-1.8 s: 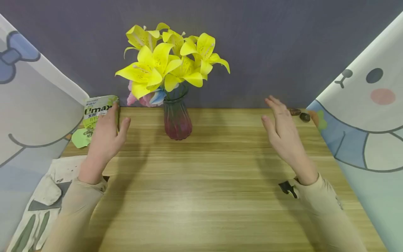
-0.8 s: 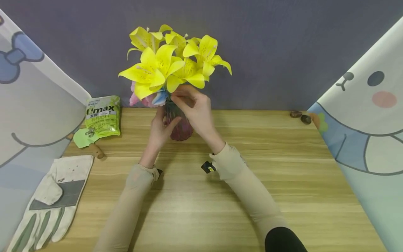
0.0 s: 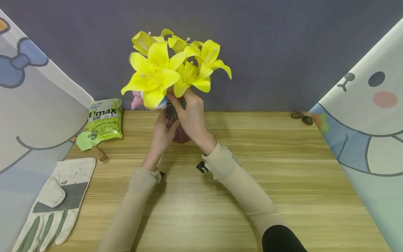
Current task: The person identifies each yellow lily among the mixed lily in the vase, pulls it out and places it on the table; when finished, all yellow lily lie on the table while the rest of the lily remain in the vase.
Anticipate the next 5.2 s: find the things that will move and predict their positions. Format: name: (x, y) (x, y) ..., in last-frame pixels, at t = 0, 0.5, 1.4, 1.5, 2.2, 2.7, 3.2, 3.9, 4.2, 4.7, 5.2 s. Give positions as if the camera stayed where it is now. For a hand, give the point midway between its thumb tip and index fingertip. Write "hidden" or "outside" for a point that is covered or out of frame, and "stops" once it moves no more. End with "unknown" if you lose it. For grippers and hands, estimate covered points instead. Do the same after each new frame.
yellow lily: (153, 76) (163, 79) (187, 65) (174, 57) (169, 41) (170, 43) (192, 58) (231, 48) (223, 41) (270, 28) (331, 23)
right hand: (166, 92) (173, 93) (183, 88) (179, 89) (175, 82) (172, 81) (182, 85) (195, 80) (194, 78) (210, 67) (247, 55)

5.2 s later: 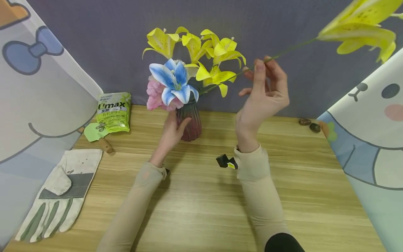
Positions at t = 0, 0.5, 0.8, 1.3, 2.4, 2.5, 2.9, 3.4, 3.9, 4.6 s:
yellow lily: (356, 29) (351, 28) (274, 63) (229, 103) (219, 111) (220, 111) (223, 118) (214, 114) stops
right hand: (264, 58) (284, 71) (254, 103) (228, 134) (219, 138) (220, 137) (223, 136) (221, 104) (205, 86) (203, 82)

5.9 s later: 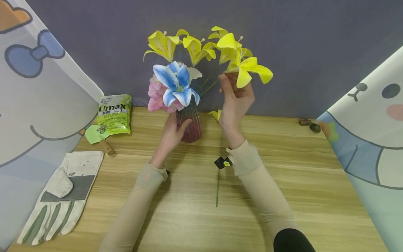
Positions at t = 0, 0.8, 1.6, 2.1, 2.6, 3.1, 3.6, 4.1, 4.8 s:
yellow lily: (243, 63) (223, 61) (228, 72) (237, 55) (241, 51) (283, 43) (360, 30) (262, 88) (250, 117)
right hand: (225, 71) (209, 71) (210, 80) (216, 68) (221, 64) (250, 54) (315, 41) (259, 105) (251, 131)

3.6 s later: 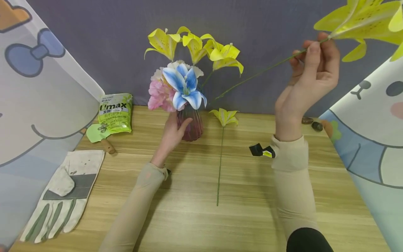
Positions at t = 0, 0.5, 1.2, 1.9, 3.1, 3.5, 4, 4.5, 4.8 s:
yellow lily: (365, 24) (262, 87) (251, 116) (253, 118) (249, 120) stops
yellow lily: (225, 56) (225, 56) (225, 56) (225, 56) (225, 56) (225, 56) (225, 56) (222, 52) (221, 42)
right hand: (318, 38) (260, 103) (252, 130) (255, 131) (244, 111) (223, 84) (207, 79) (205, 74) (206, 67)

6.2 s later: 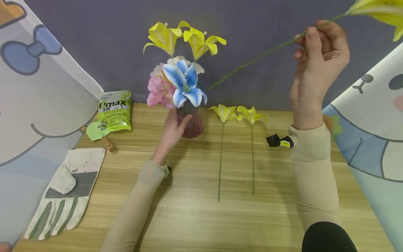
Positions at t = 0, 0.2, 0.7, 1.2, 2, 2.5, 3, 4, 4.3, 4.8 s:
yellow lily: (381, 10) (385, 8) (297, 52) (291, 98) (276, 113) (272, 113) stops
yellow lily: (201, 43) (201, 43) (201, 43) (201, 43) (201, 43) (201, 43) (201, 43) (201, 43) (202, 43) (213, 32)
right hand: (317, 22) (323, 30) (288, 84) (293, 121) (281, 132) (282, 131) (275, 104) (196, 68) (194, 69) (197, 59)

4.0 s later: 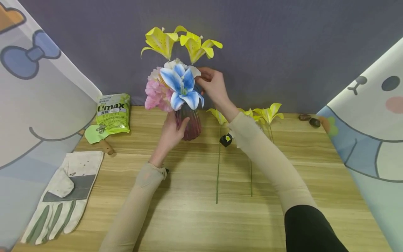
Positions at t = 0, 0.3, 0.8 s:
yellow lily: (198, 47) (198, 47) (210, 37)
right hand: (193, 71) (192, 72) (194, 62)

